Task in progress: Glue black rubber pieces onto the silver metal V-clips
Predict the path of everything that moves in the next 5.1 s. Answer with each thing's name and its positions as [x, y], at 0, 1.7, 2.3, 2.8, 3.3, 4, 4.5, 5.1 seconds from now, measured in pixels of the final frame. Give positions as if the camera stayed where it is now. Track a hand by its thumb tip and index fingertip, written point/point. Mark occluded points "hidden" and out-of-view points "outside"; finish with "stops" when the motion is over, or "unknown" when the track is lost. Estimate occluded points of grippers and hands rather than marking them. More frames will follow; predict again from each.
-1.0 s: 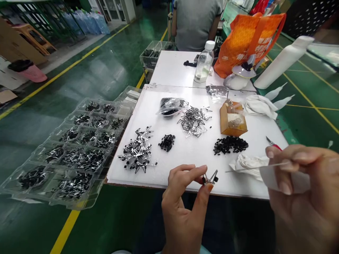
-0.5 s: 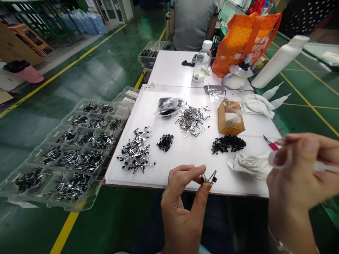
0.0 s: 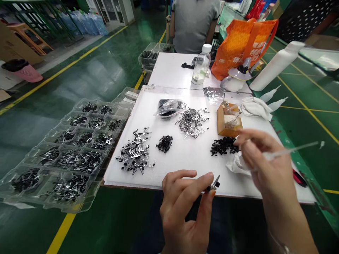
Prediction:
small translucent glue bottle: [262, 158] hidden hidden [277, 177] hidden hidden [291, 194] [298, 186]
left hand: [204, 190]/[214, 176] [133, 161]/[131, 154] [135, 157]/[127, 148] [185, 134]/[191, 126] [184, 132]/[188, 129] [183, 128]/[188, 127] [177, 124]/[184, 118] [183, 123]/[192, 117]

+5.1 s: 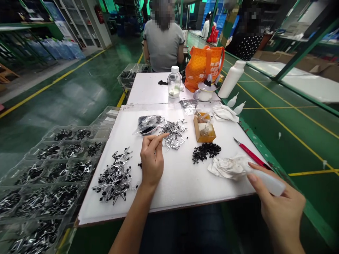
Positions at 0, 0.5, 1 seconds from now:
small translucent glue bottle: [265, 180] [267, 172] [284, 188]
silver metal V-clip: hidden [157, 180] [188, 194]
left hand: [160, 140]/[168, 133] [154, 179]/[153, 173] [187, 196]/[182, 184]

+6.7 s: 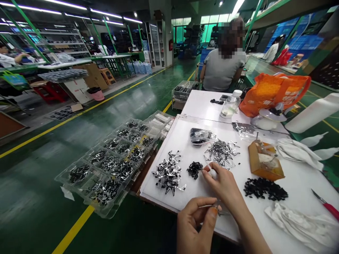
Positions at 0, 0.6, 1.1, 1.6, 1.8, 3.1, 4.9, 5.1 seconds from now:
small translucent glue bottle: [213, 174] [267, 222] [284, 240] [291, 246] [289, 243] [295, 253] [303, 172] [298, 167]
silver metal V-clip: [217, 207] [226, 205] [244, 214] [253, 219] [255, 220] [268, 230] [253, 220] [251, 218]
small black rubber piece: hidden [261, 204] [268, 213] [276, 224] [277, 221] [269, 234] hidden hidden
left hand: [217, 206]/[217, 202] [228, 207]/[225, 205] [236, 213]/[241, 211] [245, 219]/[250, 217] [246, 220]/[252, 216] [262, 230]/[270, 228] [250, 210]/[247, 212] [247, 208]/[245, 210]
right hand: [202, 170]/[206, 175] [260, 201]/[253, 198] [277, 215]/[276, 217] [274, 222]/[281, 226] [275, 216]/[278, 220] [264, 230]/[271, 238] [275, 159]/[276, 156] [275, 156]/[275, 159]

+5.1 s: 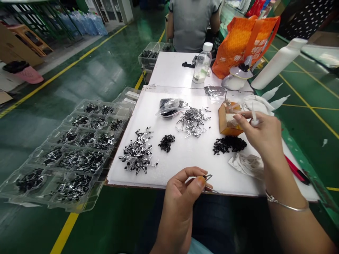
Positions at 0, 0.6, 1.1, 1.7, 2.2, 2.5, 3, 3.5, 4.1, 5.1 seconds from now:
small translucent glue bottle: [254, 121] [273, 188] [260, 162] [254, 149] [252, 150] [257, 149] [253, 152] [254, 151] [252, 188] [243, 199]
silver metal V-clip: [209, 183] [209, 179] [212, 185] [217, 182] [218, 184] [212, 180] [206, 178] [214, 179] [212, 174] [214, 176]
thin metal applicator needle: hidden [236, 174] [237, 138] [238, 117] stops
small black rubber piece: hidden hidden [213, 186] [209, 175] [211, 176] [206, 174] [199, 173] [206, 177] stops
left hand: [206, 174]/[205, 175] [202, 174]/[205, 176] [206, 185]/[214, 186] [212, 172]/[208, 174] [213, 175]/[210, 185] [208, 169]/[198, 162] [203, 169]/[205, 162] [219, 177]/[209, 164] [220, 175]/[208, 160] [214, 177]/[208, 162]
right hand: [237, 116]/[237, 118] [281, 170]/[263, 182] unknown

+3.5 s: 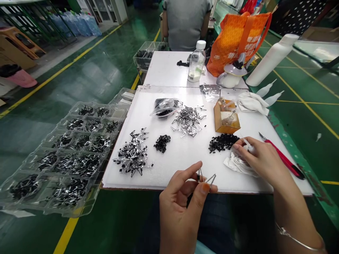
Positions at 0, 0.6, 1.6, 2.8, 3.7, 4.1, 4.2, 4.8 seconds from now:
small translucent glue bottle: [249, 148] [245, 187] [236, 198] [243, 199] [243, 197] [266, 131] [251, 120] [273, 170]
silver metal V-clip: [206, 179] [204, 174] [207, 176] [219, 184] [216, 182] [200, 174] [199, 174] [202, 176]
thin metal applicator needle: [231, 114] [231, 114] [231, 114] [231, 114] [231, 114] [235, 127] [236, 131] [245, 162]
small black rubber piece: [198, 178] [198, 174] [200, 175] [213, 187] [210, 185] [193, 174] [192, 174] [195, 179]
small black rubber piece: hidden [239, 169] hidden [224, 185] [220, 181] [208, 175] stops
left hand: [211, 177]/[202, 163] [212, 174]/[200, 160] [207, 177]/[201, 162] [210, 190]/[219, 172] [210, 187]/[217, 170] [208, 172]/[195, 160] [206, 173]/[193, 161] [200, 178]/[197, 165]
right hand: [233, 145]/[237, 149] [237, 167]/[233, 163] [231, 171]/[229, 171] [221, 187]/[226, 188] [218, 182]/[224, 181] [240, 120]/[240, 116] [231, 112]/[233, 112] [291, 144]/[275, 158]

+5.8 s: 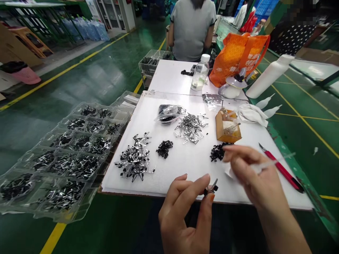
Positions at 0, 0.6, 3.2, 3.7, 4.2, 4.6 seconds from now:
small translucent glue bottle: [249, 171] [248, 204] hidden hidden [307, 198] [310, 185]
silver metal V-clip: hidden hidden hidden hidden [193, 153] [202, 186]
left hand: [202, 191]/[210, 178] [209, 195]/[226, 187] [152, 145]/[155, 138] [184, 135]/[181, 132] [189, 147]/[197, 145] [198, 176]/[206, 176]
right hand: [232, 155]/[222, 149] [224, 191]/[223, 185] unknown

